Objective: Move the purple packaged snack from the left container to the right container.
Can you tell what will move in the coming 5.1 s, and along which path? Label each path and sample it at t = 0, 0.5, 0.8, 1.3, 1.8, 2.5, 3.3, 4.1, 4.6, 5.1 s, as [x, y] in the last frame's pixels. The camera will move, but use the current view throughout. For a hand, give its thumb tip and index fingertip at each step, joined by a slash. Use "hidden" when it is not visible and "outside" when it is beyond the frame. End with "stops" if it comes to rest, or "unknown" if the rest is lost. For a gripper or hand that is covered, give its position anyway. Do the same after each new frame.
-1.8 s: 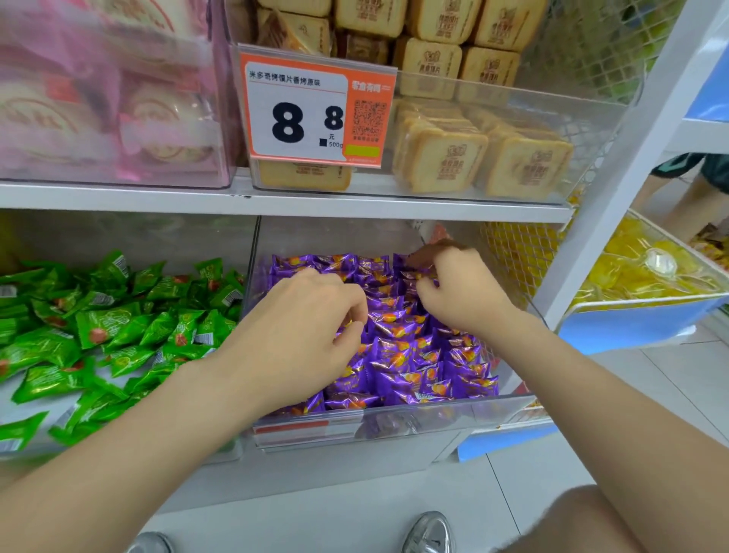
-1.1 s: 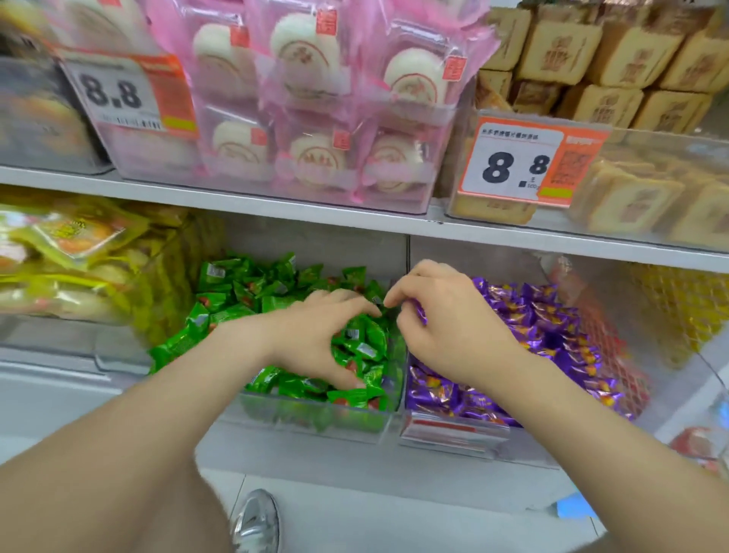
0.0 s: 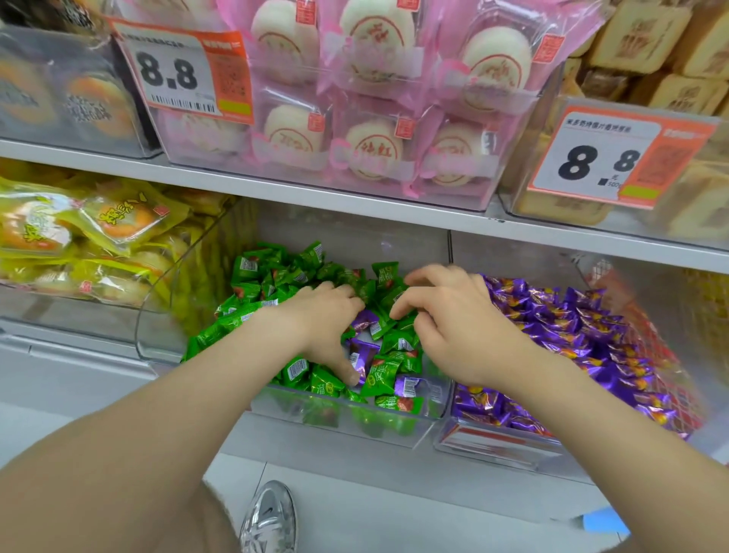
purple snack packet: [364, 323] [385, 328] [394, 305] [474, 309] [627, 303] [596, 338] hidden hidden hidden hidden
purple snack packet: [360, 363] [366, 364] [370, 365] hidden hidden [569, 358] [592, 357] [607, 352] [614, 353] hidden
left hand: [358, 384]/[357, 312] [387, 349]/[357, 338] [401, 344]/[371, 339] [456, 309]/[472, 290] [554, 301]/[554, 311] [568, 320]/[580, 332] [574, 327]/[584, 336] [577, 353]/[600, 366] [570, 354]/[586, 359] [363, 326]/[379, 344]
right hand: [424, 314]/[391, 320] [429, 314]/[408, 305] [393, 327]/[388, 298] [488, 297]/[472, 292] [621, 314]/[631, 312] [623, 339]/[608, 328] [611, 328]/[595, 325] [624, 350]/[613, 342] [627, 351]/[612, 330] [500, 357]/[472, 358]

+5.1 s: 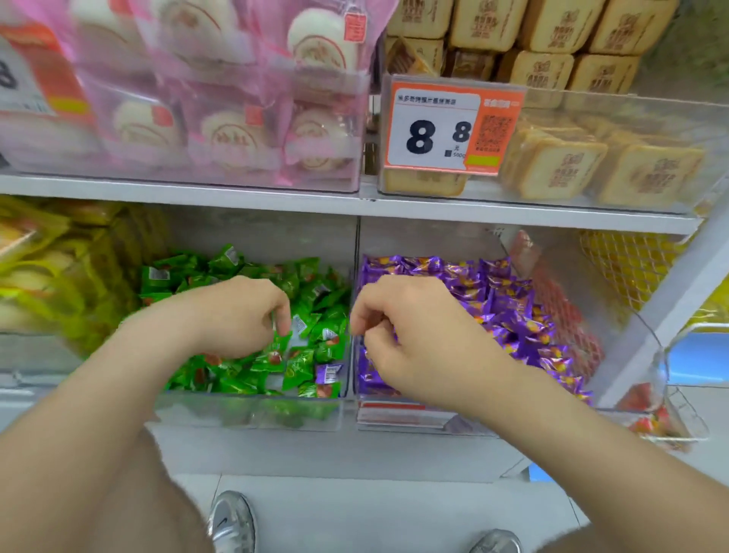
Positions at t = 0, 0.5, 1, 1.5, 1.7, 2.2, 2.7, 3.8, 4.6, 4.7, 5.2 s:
purple snack packet: [328, 373] [328, 373] [317, 357] [287, 318] [297, 300] [286, 307] [306, 270] [536, 326] [521, 322] [521, 321] [518, 331]
left hand: [268, 320]/[286, 335] [310, 381]/[338, 366] [305, 363]/[307, 345] [226, 344]/[236, 327] [203, 392]/[235, 335] [210, 316]/[224, 287] [258, 364]/[279, 344] [471, 333]/[464, 338] [462, 331]/[454, 340] stops
right hand: [381, 329]/[358, 335] [338, 310]/[317, 311] [336, 305]/[315, 309] [296, 327]/[289, 320] [304, 306]/[290, 290] [301, 308]/[269, 296] [309, 275]/[293, 264] [536, 342]/[535, 326] [528, 319]/[514, 311] [528, 316]/[514, 311] [518, 326]/[513, 315]

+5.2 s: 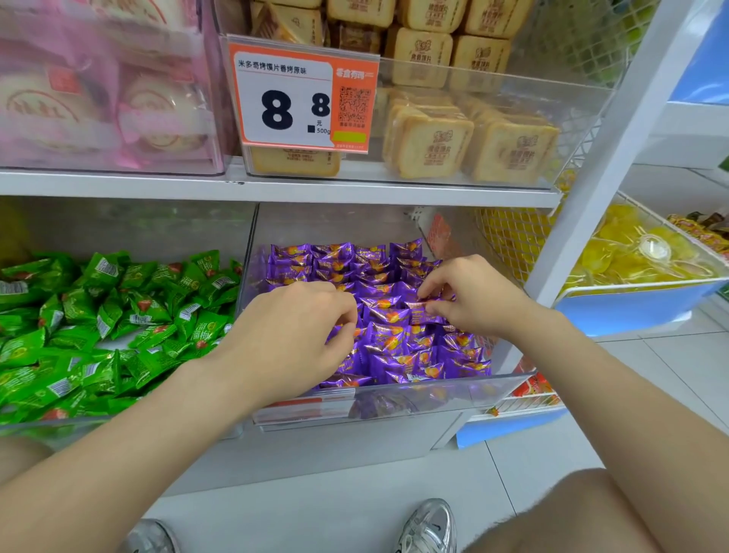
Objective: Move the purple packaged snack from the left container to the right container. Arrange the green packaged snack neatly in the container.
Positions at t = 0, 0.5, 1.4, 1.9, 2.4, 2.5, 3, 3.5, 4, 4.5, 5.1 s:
clear bin of purple snacks: [380, 326] [382, 326] [366, 297] [382, 291] stops
clear bin of green snacks: [112, 328] [112, 328] [112, 328] [112, 328] [96, 337] [91, 336] [77, 341] stops
left hand: [356, 319]/[349, 329] [337, 324]/[338, 334] [288, 372]/[295, 350] [307, 343]/[290, 339] [6, 390]/[11, 372] [15, 390]/[8, 370] [44, 397]/[13, 343] [27, 379]/[50, 367] [85, 311]/[50, 265] [130, 313]/[165, 280] [27, 410]/[19, 370]
right hand: [425, 306]/[420, 296] [428, 294]/[408, 298] [424, 348]/[430, 346] [354, 329]/[355, 314] [63, 439]/[84, 413] [69, 431]/[85, 414] [14, 380]/[96, 369] [122, 320]/[104, 297] [137, 307]/[168, 282] [147, 309]/[182, 246] [29, 372]/[38, 309]

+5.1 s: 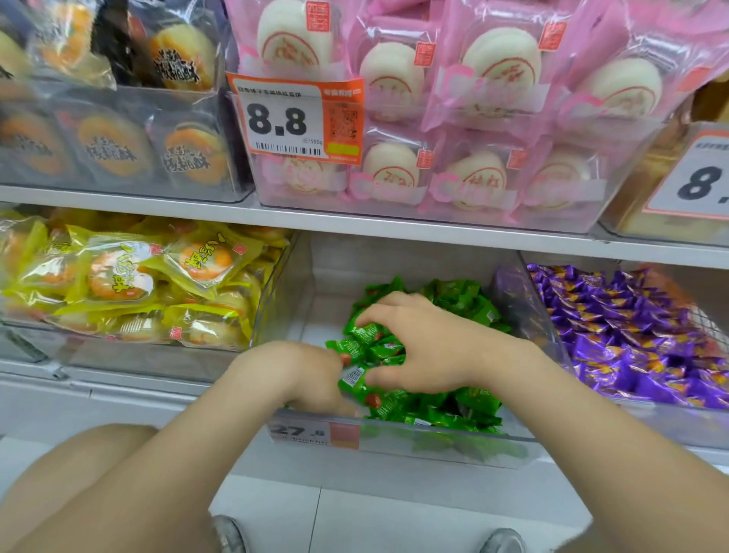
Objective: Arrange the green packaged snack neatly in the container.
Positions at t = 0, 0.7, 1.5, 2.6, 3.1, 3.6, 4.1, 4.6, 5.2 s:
green snack packet: hidden [414, 323] [418, 295] [304, 289] [300, 288] [273, 282] stops
green snack packet: hidden hidden hidden hidden hidden hidden [287, 300] [330, 288] [308, 292]
left hand: [361, 408]/[331, 368] [398, 350]/[400, 321] [382, 290]/[380, 289] [371, 365]/[337, 387] [381, 385]/[339, 407] [329, 333]/[324, 330] [311, 307]/[302, 306] [284, 312]/[291, 291] [259, 305]/[279, 293]
right hand: [370, 378]/[358, 323] [400, 344]/[401, 306] [378, 318]/[396, 274] [338, 286]/[332, 278] [343, 281]/[347, 270] [359, 287]/[351, 271] [318, 318]/[317, 297] [352, 293]/[351, 280] [334, 288]/[327, 284]

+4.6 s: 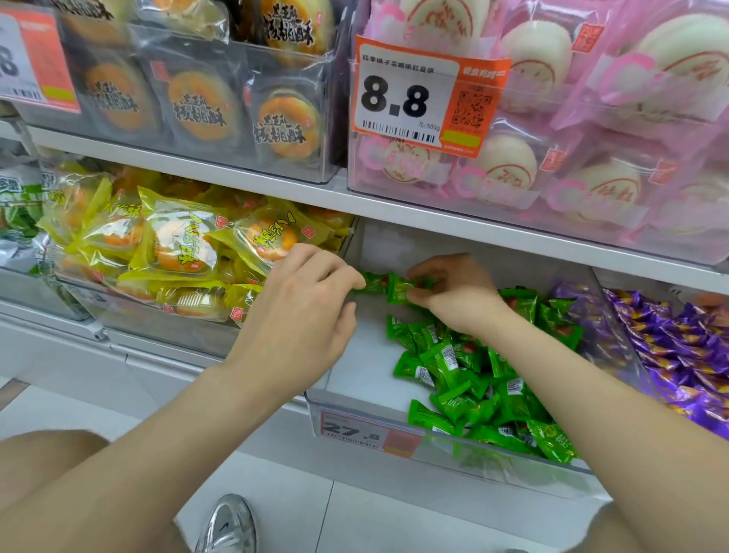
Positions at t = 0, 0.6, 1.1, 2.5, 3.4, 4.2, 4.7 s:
green snack packet: [403, 287] [366, 286] stops
green snack packet: hidden hidden [388, 316] [376, 306] [371, 300] stops
green snack packet: hidden hidden hidden hidden [414, 295] [394, 304] [390, 302]
left hand: [347, 306]/[356, 285] [322, 294]/[343, 284] [333, 303]/[345, 294] [348, 322]/[353, 293] [353, 320]/[360, 312] [383, 325]/[379, 295] [357, 304]/[361, 283]
right hand: [407, 292]/[407, 278] [382, 284]/[375, 278] [385, 326]/[395, 308] [380, 311]/[380, 294] [421, 288]/[426, 273] [396, 289]/[388, 299] [386, 315]/[390, 300]

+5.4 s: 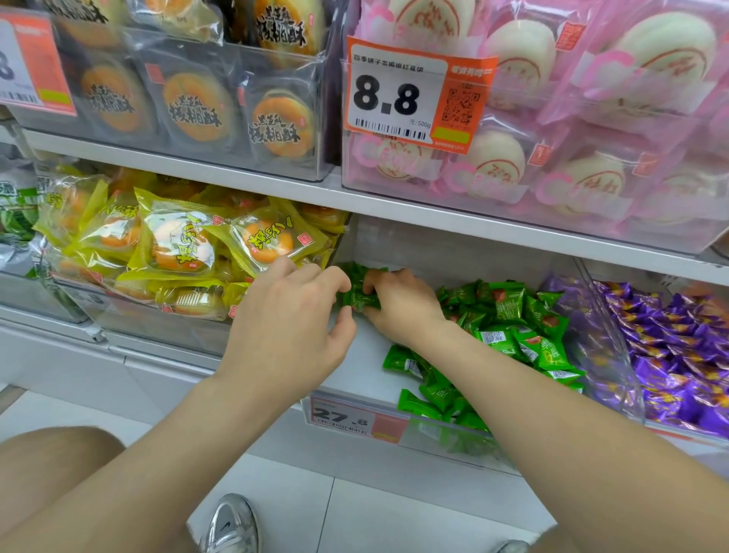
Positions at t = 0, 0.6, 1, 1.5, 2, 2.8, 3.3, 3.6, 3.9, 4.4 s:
green snack packet: [403, 361] [403, 361] [407, 359] [450, 320] [406, 317] [360, 315] [363, 327] [363, 327] hidden hidden
green snack packet: hidden hidden hidden hidden [407, 363] [407, 363] [403, 361] [391, 337] [387, 336] [369, 326]
left hand: [347, 306]/[343, 292] [354, 315]/[347, 309] [383, 358]/[376, 362] [437, 339]/[427, 315] [378, 299]/[380, 291] [342, 315]/[339, 306] [340, 315]/[340, 314] [351, 322]/[350, 321] [381, 326]/[376, 308] [337, 322]/[341, 315]
right hand: [362, 305]/[368, 287] [376, 304]/[385, 281] [409, 374]/[406, 342] [430, 295]/[434, 294] [401, 323]/[397, 304] [371, 314]/[372, 303] [389, 364]/[401, 337] [385, 339]/[385, 339] [385, 325]/[377, 312] [369, 326]/[378, 312]

